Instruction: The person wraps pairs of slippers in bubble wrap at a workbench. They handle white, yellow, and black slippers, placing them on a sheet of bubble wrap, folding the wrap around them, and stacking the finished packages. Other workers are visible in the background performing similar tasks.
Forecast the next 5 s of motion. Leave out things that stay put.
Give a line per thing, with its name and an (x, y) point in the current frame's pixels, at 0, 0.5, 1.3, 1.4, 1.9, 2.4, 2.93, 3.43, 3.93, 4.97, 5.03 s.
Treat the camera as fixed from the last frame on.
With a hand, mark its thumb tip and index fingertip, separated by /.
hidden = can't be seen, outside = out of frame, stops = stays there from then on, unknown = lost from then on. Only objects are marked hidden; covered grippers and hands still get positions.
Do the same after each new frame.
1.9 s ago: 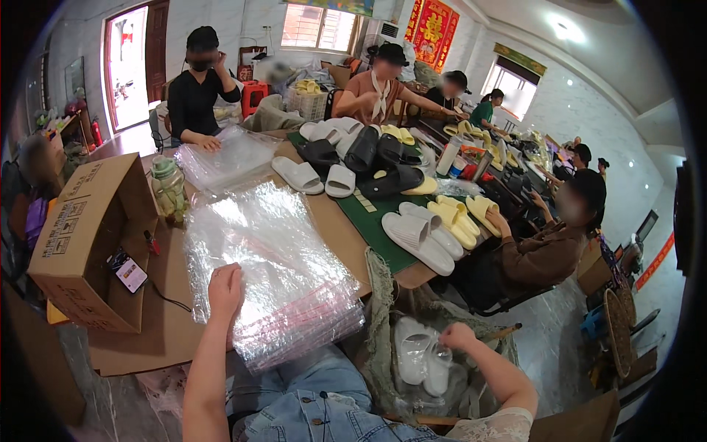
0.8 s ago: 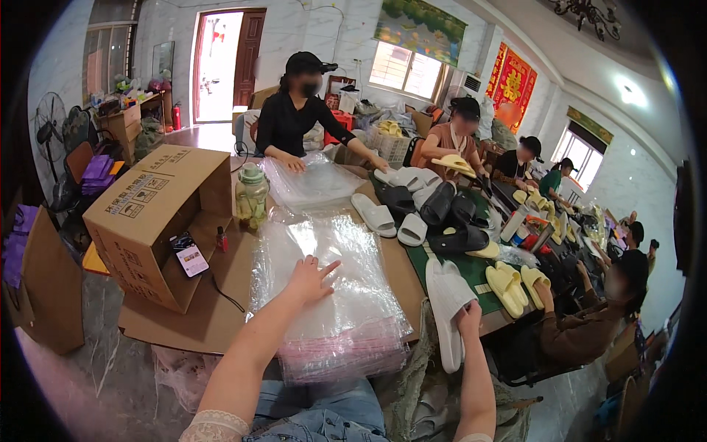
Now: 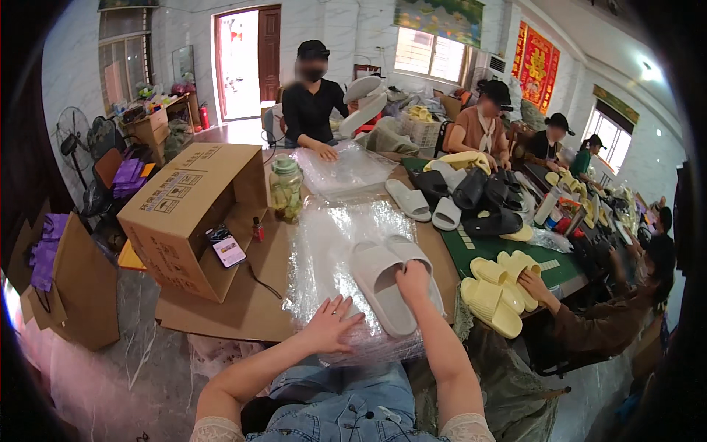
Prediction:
pair of white slippers: (394, 282) (405, 321) (375, 313) (366, 299) (364, 302) (369, 280) stops
clear plastic bag: (348, 274) (347, 273) (364, 277) (362, 276) (367, 277) (369, 273) (366, 275) (369, 276) (373, 278) (368, 278) (366, 279)
left hand: (354, 347)/(361, 313) (357, 294)/(364, 285) (380, 321)/(396, 306) (376, 321)/(393, 306) (372, 316)/(389, 306) (362, 322)/(380, 307) (334, 284)/(328, 260) (329, 279)/(326, 261) stops
right hand: (397, 270)/(406, 271) (421, 319)/(426, 300) (376, 309)/(380, 304) (368, 300)/(371, 292) (358, 297)/(358, 294) (367, 275)/(378, 274) (366, 285)/(379, 273) stops

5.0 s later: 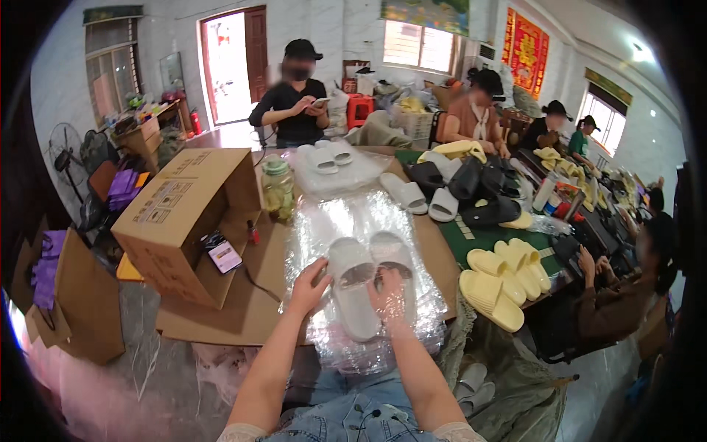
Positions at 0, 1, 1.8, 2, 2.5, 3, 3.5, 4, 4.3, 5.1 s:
pair of white slippers: (370, 282) (372, 281) (372, 281) (371, 282) (374, 279) (375, 294) (453, 391) (481, 384) (481, 384) hidden
pair of yellow slippers: (493, 291) (493, 291) (493, 291) (493, 291) (493, 291) (493, 291) (493, 291) (493, 291) (488, 288) (387, 287)
clear plastic bag: (366, 276) (365, 276) (366, 277) (365, 277) (368, 276) (371, 289) (450, 393) (478, 387) (478, 387) hidden
left hand: (330, 277)/(325, 261) (332, 277)/(327, 261) (332, 277)/(327, 261) (331, 277)/(326, 262) (334, 278)/(328, 260) (331, 273)/(319, 253) (350, 277)/(334, 241) (348, 279)/(331, 245) (349, 280)/(332, 234) (348, 285)/(352, 271)
right hand: (370, 282)/(380, 273) (372, 282)/(382, 271) (366, 295)/(381, 271) (363, 346)/(366, 318) (371, 278)/(386, 277) (379, 292)/(388, 292) (464, 391)/(471, 388) (508, 323)/(513, 318) (493, 290)/(497, 277) (395, 274)/(402, 273)

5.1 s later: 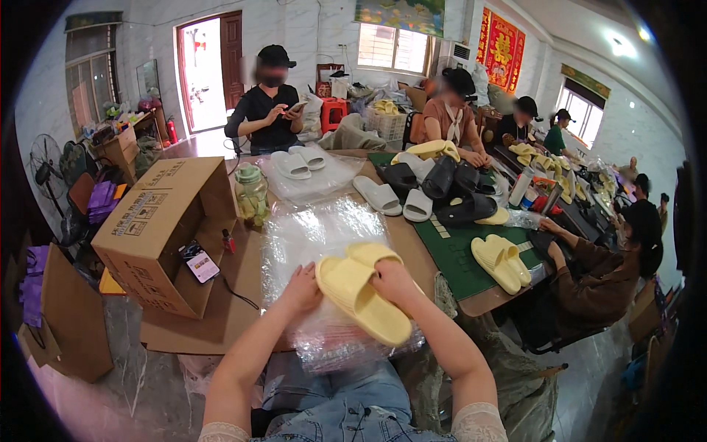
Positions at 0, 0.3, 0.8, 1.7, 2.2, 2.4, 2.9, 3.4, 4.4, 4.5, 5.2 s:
pair of yellow slippers: (365, 290) (360, 268) (390, 284) (376, 322) (342, 266) (337, 270) (340, 273) (341, 282) (345, 288) (348, 287) (325, 271)
stack of clear plastic bags: (337, 278) (337, 278) (337, 278) (337, 278) (337, 278) (337, 278) (343, 286) (343, 293) (346, 298) (349, 298) (333, 293)
clear plastic bag: (337, 276) (337, 276) (332, 280) (341, 279) (342, 274) (339, 276) (342, 278) (341, 286) (344, 290) (347, 289) (328, 277)
left hand: (326, 290)/(329, 276) (327, 306)/(332, 290) (336, 320)/(341, 305) (345, 311)/(358, 298) (336, 314)/(351, 298) (319, 313)/(322, 289) (281, 287)/(260, 275) (281, 302)/(271, 289) (300, 292)/(282, 287) (303, 292)/(287, 280) (280, 281)/(265, 266)
right hand: (371, 276)/(378, 275) (359, 255)/(366, 256) (397, 278)/(398, 274) (366, 316)/(372, 310) (338, 258)/(346, 260) (336, 265)/(345, 263) (415, 284)/(422, 276) (399, 307)/(403, 309) (400, 302)/(407, 299) (401, 302)/(404, 298) (377, 282)/(393, 273)

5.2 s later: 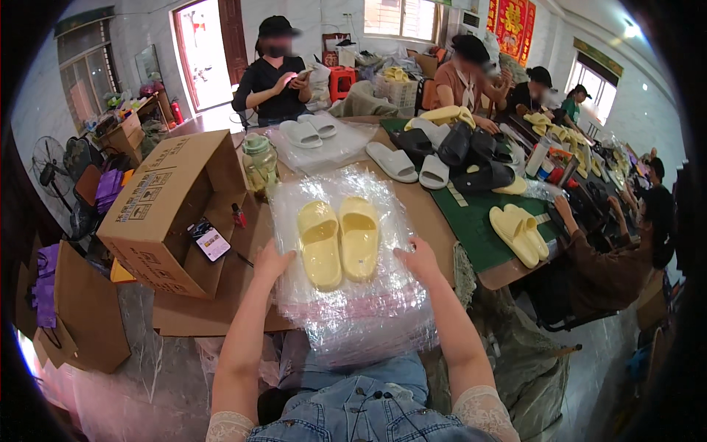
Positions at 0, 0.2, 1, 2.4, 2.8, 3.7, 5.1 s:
pair of yellow slippers: (339, 241) (338, 241) (338, 240) (341, 241) (342, 243) (358, 259) (354, 256)
stack of clear plastic bags: (348, 263) (349, 264) (356, 261) (349, 253) (350, 256) (362, 262) (362, 262)
clear plastic bag: (342, 246) (341, 247) (343, 246) (343, 246) (346, 248) (357, 260) (358, 257)
left hand: (293, 253)/(276, 238) (295, 253)/(274, 237) (378, 301)/(367, 270) (374, 295)/(376, 278) (289, 264)/(272, 248) (319, 260)/(312, 240) (314, 255)/(312, 241)
right hand: (394, 252)/(410, 242) (395, 250)/(409, 247) (405, 259)/(394, 264) (407, 237)/(400, 243) (414, 269)/(411, 257) (400, 246)/(403, 240) (353, 251)/(366, 252)

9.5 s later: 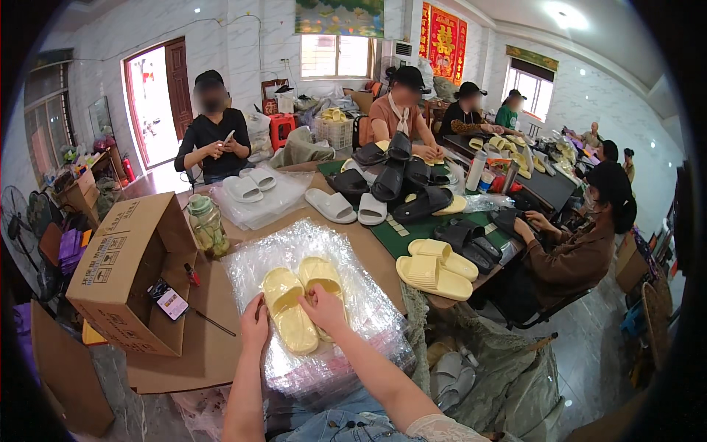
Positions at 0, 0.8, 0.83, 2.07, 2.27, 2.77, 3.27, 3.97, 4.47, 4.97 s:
pair of yellow slippers: (303, 303) (303, 303) (302, 303) (319, 312) (318, 309) (336, 331) (431, 339) (446, 391) stops
pair of yellow slippers: (436, 269) (436, 269) (436, 269) (436, 269) (436, 269) (436, 269) (436, 269) (436, 269) (431, 269) (435, 296)
clear plastic bag: (308, 304) (308, 304) (308, 304) (316, 310) (317, 308) (335, 331) (438, 341) (446, 391) stops
left hand: (262, 307)/(260, 294) (263, 308)/(260, 294) (263, 308)/(260, 294) (277, 308)/(272, 296) (277, 308)/(274, 300) (277, 307)/(277, 300) (270, 308)/(270, 299) (269, 308)/(269, 300) (277, 312)/(273, 301) (314, 353)/(307, 323)
right hand: (298, 298)/(313, 298) (299, 298)/(312, 297) (299, 298)/(312, 297) (320, 314)/(332, 308) (314, 308)/(329, 301) (351, 328)/(353, 328) (466, 328)/(466, 332) (478, 319)/(476, 318) (434, 267)/(440, 260) (442, 288)/(448, 293)

